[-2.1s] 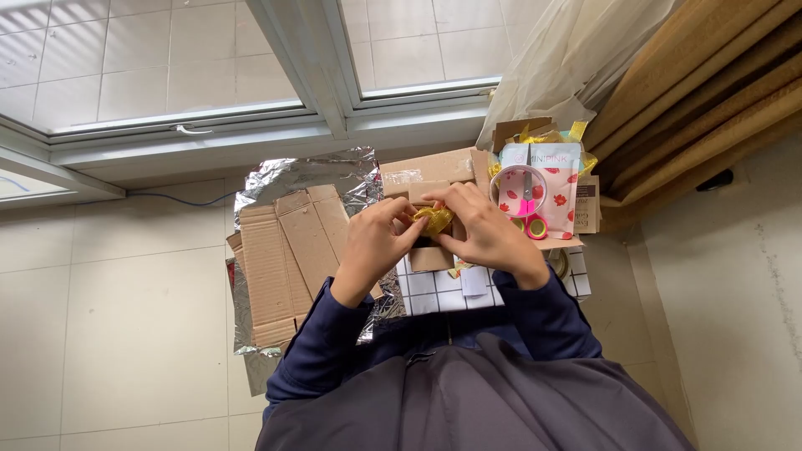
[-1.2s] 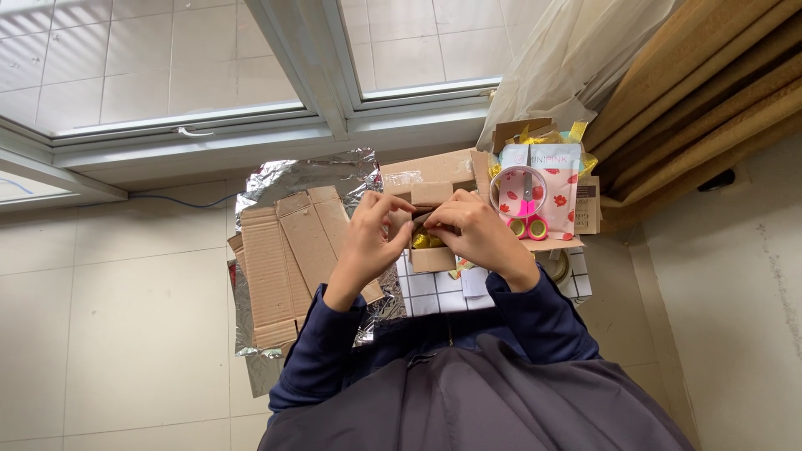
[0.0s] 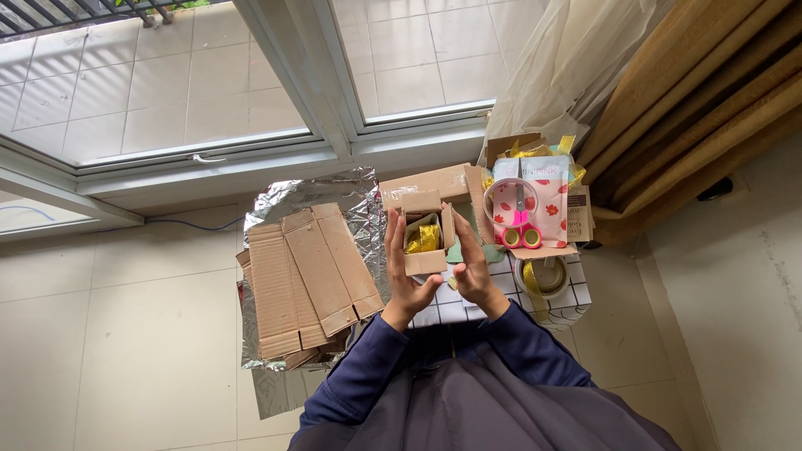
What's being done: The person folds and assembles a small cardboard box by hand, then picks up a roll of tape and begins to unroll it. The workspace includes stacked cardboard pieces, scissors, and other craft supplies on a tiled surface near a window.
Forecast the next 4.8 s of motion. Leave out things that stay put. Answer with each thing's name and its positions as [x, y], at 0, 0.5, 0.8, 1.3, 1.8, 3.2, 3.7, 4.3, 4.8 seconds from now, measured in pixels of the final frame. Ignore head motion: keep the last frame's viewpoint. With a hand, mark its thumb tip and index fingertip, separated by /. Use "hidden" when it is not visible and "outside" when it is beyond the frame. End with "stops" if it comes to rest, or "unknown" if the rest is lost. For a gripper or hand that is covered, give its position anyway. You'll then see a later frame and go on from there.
left hand: [443, 287]/[399, 217] [450, 302]/[424, 225] [450, 290]/[424, 227] [439, 255]/[427, 231] [435, 250]/[427, 233] [391, 236]/[394, 208] [389, 232]/[402, 208] [415, 236]/[423, 210] [419, 237]/[422, 215]
right hand: [463, 275]/[450, 207] [452, 291]/[437, 217] [448, 298]/[435, 219] [440, 255]/[430, 222] [437, 247]/[431, 224] [422, 251]/[421, 232] [423, 257]/[447, 225] [428, 256]/[432, 230] [426, 256]/[424, 236]

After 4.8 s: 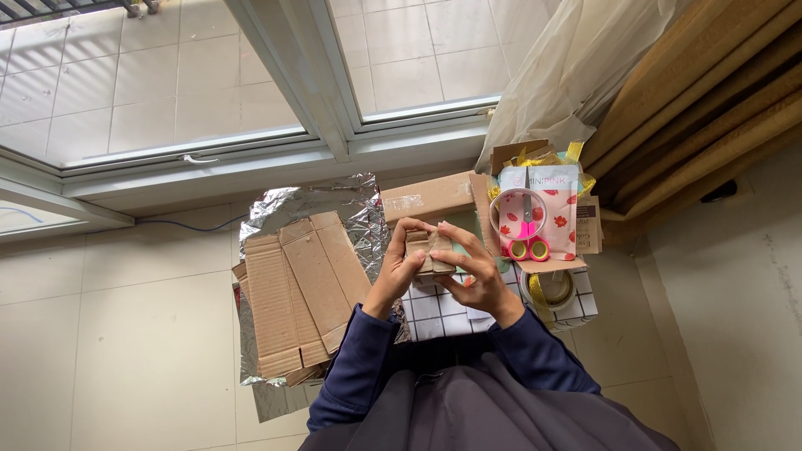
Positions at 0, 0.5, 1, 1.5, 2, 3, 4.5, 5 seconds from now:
small cardboard box: [430, 253] [430, 256] [432, 260] [431, 258] [425, 258] [416, 260] [418, 265] [422, 264]
left hand: [423, 252]/[426, 229] [425, 254]/[428, 234] [435, 268]/[430, 236] [440, 279]/[428, 231] [408, 261]/[407, 225] [393, 225]/[394, 215] [422, 276]/[409, 229] [423, 270]/[410, 227]
right hand: [432, 274]/[430, 255] [432, 277]/[432, 259] [433, 282]/[432, 261] [433, 280]/[430, 249] [443, 280]/[453, 213] [434, 296]/[429, 290] [416, 298]/[412, 247] [416, 289]/[422, 245]

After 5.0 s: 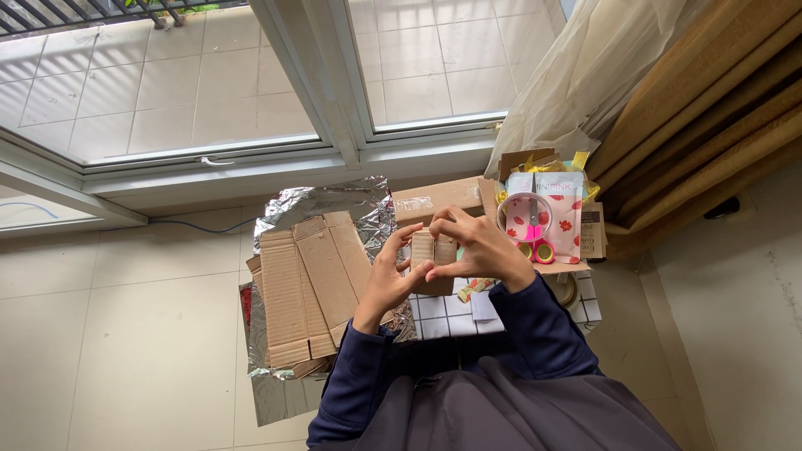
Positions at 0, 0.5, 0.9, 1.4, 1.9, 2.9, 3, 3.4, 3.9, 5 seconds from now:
left hand: [433, 263]/[422, 223] [431, 261]/[416, 220] [424, 260]/[441, 253] [429, 270]/[406, 248] [406, 264]/[395, 250] [420, 284]/[400, 254] [417, 283]/[398, 253] [417, 281]/[389, 249] [421, 276]/[417, 249] [423, 268]/[411, 252]
right hand: [426, 281]/[433, 240] [445, 266]/[447, 231] [470, 258]/[449, 242] [473, 254]/[450, 241] [471, 251]/[451, 233] [447, 278]/[455, 242] [448, 277]/[457, 235] [444, 275]/[451, 230] [446, 276]/[442, 239] [439, 266]/[436, 244]

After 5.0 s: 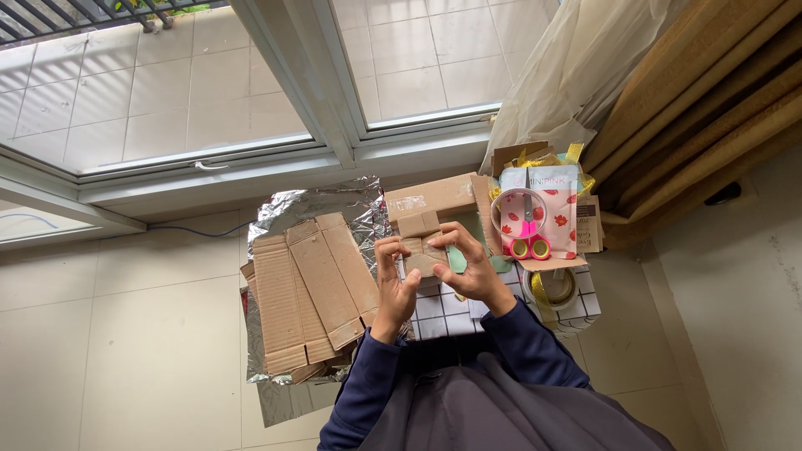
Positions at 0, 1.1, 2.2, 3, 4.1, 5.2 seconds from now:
left hand: [417, 271]/[406, 255] [404, 245]/[425, 239] [441, 280]/[419, 241] [423, 266]/[418, 247] [418, 268]/[413, 237] [422, 260]/[408, 233]
right hand: [433, 268]/[430, 247] [429, 283]/[425, 272] [436, 278]/[448, 241] [424, 281]/[421, 257] [424, 284]/[428, 237] [444, 257]/[439, 234]

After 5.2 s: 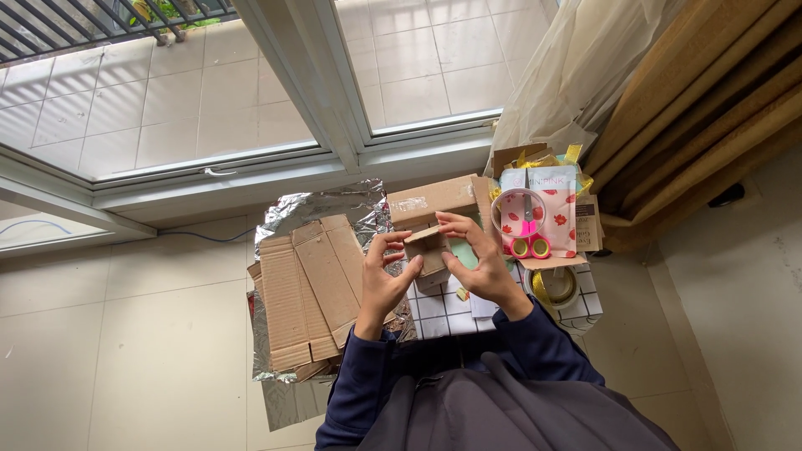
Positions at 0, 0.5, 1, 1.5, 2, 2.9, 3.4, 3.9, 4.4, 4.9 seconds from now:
left hand: [423, 258]/[409, 232] [425, 257]/[406, 225] [420, 253]/[414, 230] [431, 261]/[415, 230] [441, 288]/[414, 231] [442, 282]/[416, 229] [440, 272]/[409, 216] [429, 262]/[416, 229] [421, 257]/[422, 241] [425, 255]/[418, 242]
right hand: [444, 254]/[439, 232] [444, 225]/[443, 204] [439, 221]/[434, 217] [441, 222]/[436, 220] [442, 221]/[434, 218] [434, 288]/[433, 225] [438, 278]/[463, 196] [434, 282]/[440, 230] [436, 272]/[443, 250] [449, 301]/[428, 245]

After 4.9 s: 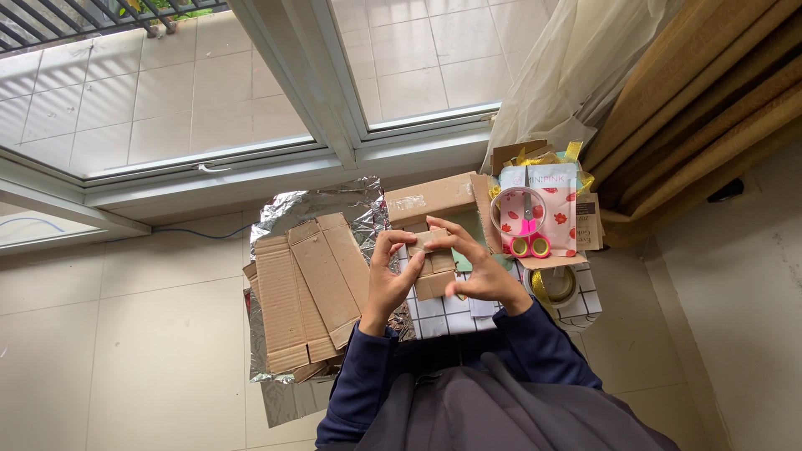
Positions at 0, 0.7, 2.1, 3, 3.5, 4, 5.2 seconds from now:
small cardboard box: [432, 262] [437, 246] [428, 243] [428, 242] [430, 243] [427, 236] [433, 239]
left hand: [421, 255]/[414, 241] [412, 245]/[410, 247] [425, 250]/[418, 223] [430, 251]/[419, 223] [432, 255]/[417, 224] [455, 270]/[408, 219] [435, 259]/[419, 233]
right hand: [445, 303]/[424, 245] [461, 266]/[443, 216] [424, 269]/[429, 235] [427, 264]/[432, 232] [431, 258]/[430, 216] [448, 241]/[439, 212] [437, 250]/[431, 220]

